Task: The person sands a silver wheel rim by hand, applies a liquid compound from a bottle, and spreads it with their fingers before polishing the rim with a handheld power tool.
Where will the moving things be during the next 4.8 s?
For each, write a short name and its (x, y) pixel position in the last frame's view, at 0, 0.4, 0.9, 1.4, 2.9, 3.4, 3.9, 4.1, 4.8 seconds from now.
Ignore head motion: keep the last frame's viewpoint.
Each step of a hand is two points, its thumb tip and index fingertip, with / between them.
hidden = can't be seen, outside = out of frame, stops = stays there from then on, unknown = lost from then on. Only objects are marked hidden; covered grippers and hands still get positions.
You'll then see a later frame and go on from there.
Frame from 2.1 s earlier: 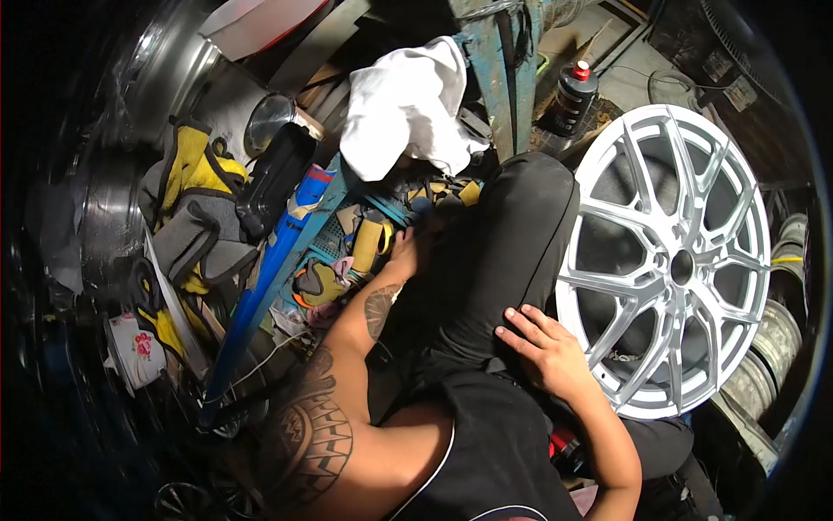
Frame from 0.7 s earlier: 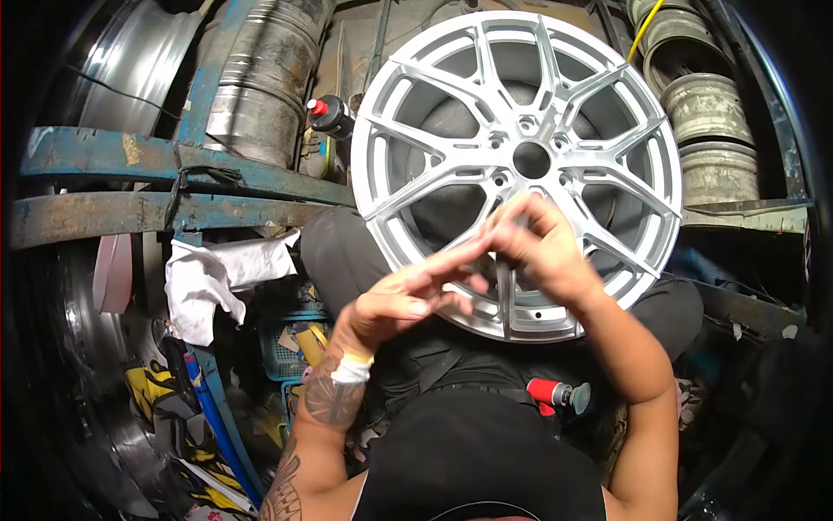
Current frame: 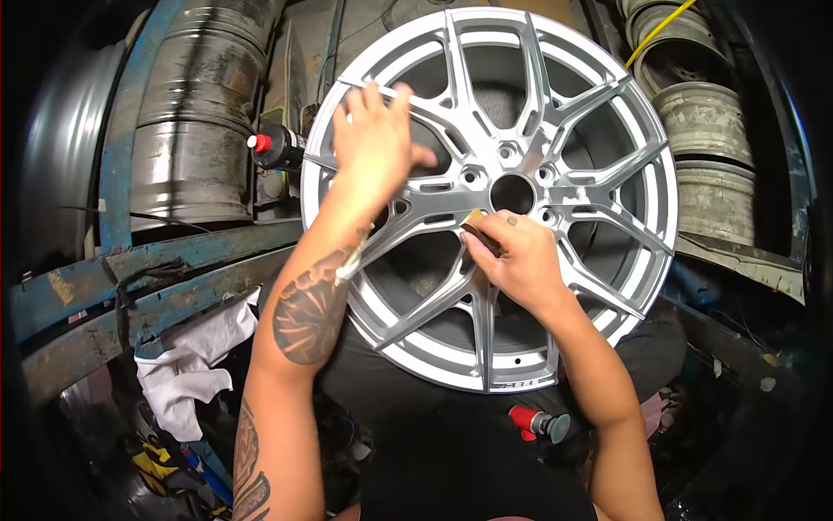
silver wheel rim: (505, 195) (506, 197) (504, 198) (504, 199) (510, 206) (510, 206) (517, 210) (506, 198) (505, 198)
small yellow and gray sanding pad: (476, 225) (466, 212) (455, 203) (448, 207) (253, 325) (297, 371) hidden hidden hidden
left hand: (430, 162)/(404, 98) (429, 153)/(427, 94) (441, 176)/(440, 126) (420, 170)/(430, 130) (234, 340)/(244, 321) (291, 356)/(301, 365) (387, 223)/(350, 210) (389, 176)/(357, 197) (395, 143)/(401, 157)
right hand: (471, 237)/(473, 225) (467, 230)/(464, 214) (457, 230)/(449, 205) (462, 232)/(449, 207) (697, 323)/(707, 296) (653, 363)/(656, 355) (614, 246)/(620, 216) (608, 238)/(619, 216) (604, 222)/(625, 203)

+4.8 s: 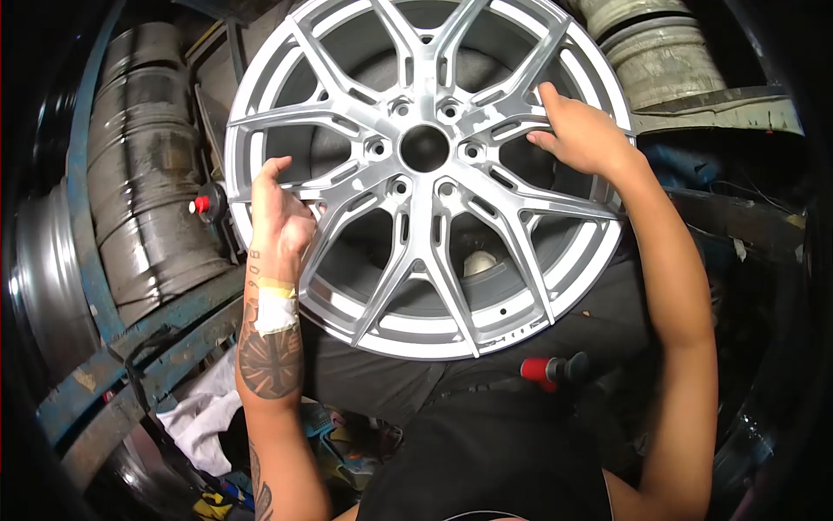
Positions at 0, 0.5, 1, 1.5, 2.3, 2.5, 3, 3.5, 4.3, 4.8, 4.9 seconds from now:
black compound bottle with red cap: (211, 203) (211, 203) (211, 203) (211, 203) (211, 203) (211, 203) (211, 203) (219, 201) (254, 233) (247, 221) (238, 220)
left hand: (287, 156)/(310, 162) (319, 74)/(309, 82) (312, 211)/(294, 164) (312, 247)/(309, 207) (316, 218)/(328, 187) (296, 188)/(307, 156) (309, 178)/(311, 143) (213, 200)/(192, 191) (258, 199)/(254, 213) (236, 197)/(246, 203) (224, 199)/(235, 203)
right hand: (534, 132)/(550, 102) (526, 224)/(557, 178) (425, 213)/(402, 168) (477, 181)/(488, 150) (494, 195)/(521, 156) (481, 216)/(513, 174) (450, 204)/(423, 177) (461, 210)/(434, 191) (466, 226)/(435, 203) (450, 236)/(449, 220) (450, 218)/(445, 202)

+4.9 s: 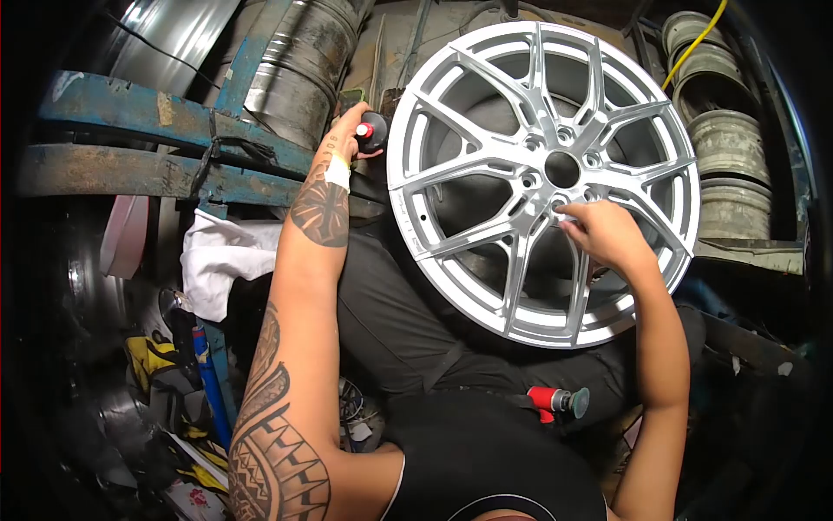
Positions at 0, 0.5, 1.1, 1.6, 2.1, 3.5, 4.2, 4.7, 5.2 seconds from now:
black compound bottle with red cap: (371, 132) (382, 29) (526, 65) (486, 79) (489, 76) (466, 82) (486, 90) (492, 93) (488, 86)
left hand: (372, 107)/(376, 117) (373, 39)/(321, 13) (545, 71)/(544, 54) (486, 49)/(496, 60) (472, 34)/(502, 53) (412, 31)/(453, 37) (504, 92)/(446, 25) (467, 55)/(474, 42) (448, 28)/(486, 42)
right hand: (565, 225)/(564, 214) (584, 199)/(572, 171) (589, 206)/(610, 159) (588, 195)/(576, 185) (565, 211)/(569, 166) (557, 228)/(555, 187) (539, 229)/(543, 188) (549, 234)/(548, 199) (537, 235)/(538, 197)

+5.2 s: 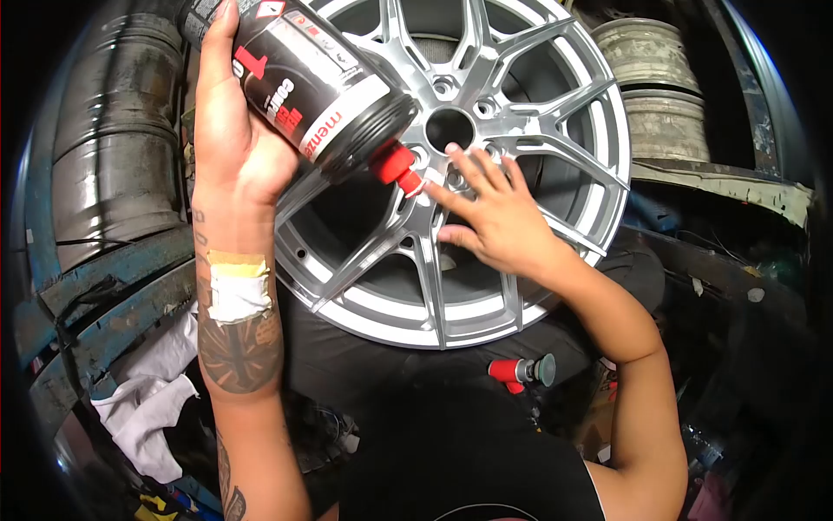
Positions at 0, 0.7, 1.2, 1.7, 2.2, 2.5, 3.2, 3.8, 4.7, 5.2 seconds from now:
black compound bottle with red cap: (308, 81) (304, 69) (293, 76) (294, 87) (298, 90) (294, 97) (306, 100) (310, 106) (335, 102) (325, 101)
left hand: (226, 15)/(293, 8) (208, 6)/outside (197, 12)/outside (282, 70)/(197, 20) (169, 26)/outside (185, 21)/outside (195, 26)/outside (189, 19)/outside (230, 2)/outside (210, 9)/outside
right hand: (442, 233)/(430, 183) (543, 179)/(415, 173) (437, 245)/(425, 198) (440, 241)/(428, 191) (446, 232)/(435, 183) (454, 241)/(435, 189) (452, 253)/(441, 207) (452, 296)/(441, 233) (537, 207)/(417, 197) (455, 283)/(441, 213)

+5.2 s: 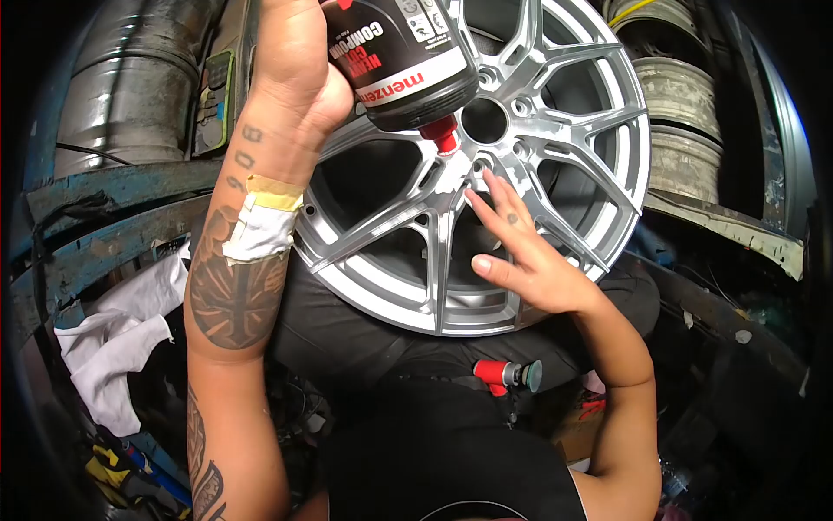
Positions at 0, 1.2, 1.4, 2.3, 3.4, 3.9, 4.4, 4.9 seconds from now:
black compound bottle with red cap: (397, 47) (383, 34) (382, 27) (379, 28) (366, 24) (367, 24) (379, 25) (375, 36)
right hand: (472, 265)/(468, 194) (460, 291)/(443, 235) (461, 286)/(445, 233) (567, 193)/(463, 156) (445, 224)/(434, 178) (427, 266)/(410, 216) (438, 243)/(423, 203) (409, 251)/(397, 215)

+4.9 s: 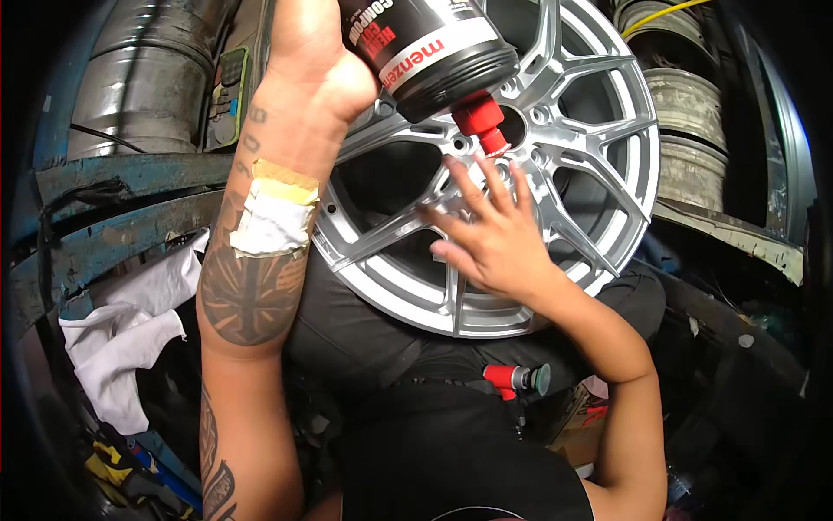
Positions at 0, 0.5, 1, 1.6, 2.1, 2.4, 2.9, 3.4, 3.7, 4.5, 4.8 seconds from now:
black compound bottle with red cap: (416, 39) (416, 34) (438, 40) (410, 42) (423, 47) (427, 48) (418, 48) (425, 47) (428, 48) (263, 25) (213, 39)
left hand: outside outside outside (385, 6)/outside (375, 12)/outside outside outside outside outside outside (183, 21)/(236, 5)
right hand: (432, 253)/(421, 216) (558, 191)/(468, 152) (496, 261)/(464, 186) (435, 269)/(417, 222) (419, 279)/(397, 236) (422, 282)/(404, 241) (434, 289)/(411, 247) (449, 236)/(442, 188) (574, 191)/(477, 148) (448, 257)/(431, 214) (451, 267)/(434, 222)

